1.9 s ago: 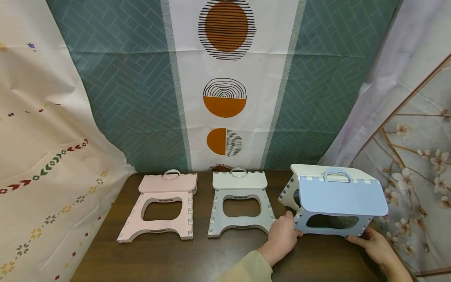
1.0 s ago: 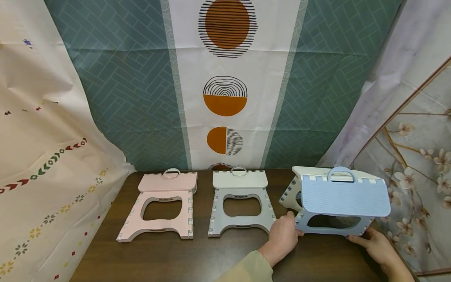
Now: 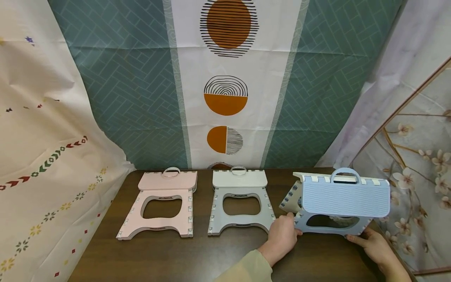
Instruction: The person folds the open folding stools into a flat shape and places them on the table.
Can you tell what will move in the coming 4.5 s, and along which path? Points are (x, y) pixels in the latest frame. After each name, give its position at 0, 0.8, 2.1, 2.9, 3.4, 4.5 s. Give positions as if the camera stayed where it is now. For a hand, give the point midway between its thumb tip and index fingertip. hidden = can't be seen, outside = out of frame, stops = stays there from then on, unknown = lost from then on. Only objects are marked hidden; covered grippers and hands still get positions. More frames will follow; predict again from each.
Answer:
blue and white folding stool: (338, 202) (340, 205) (343, 206) (345, 205) (338, 198) (320, 202)
left hand: (297, 229) (297, 230) (294, 221) (293, 218) (293, 218) (298, 225)

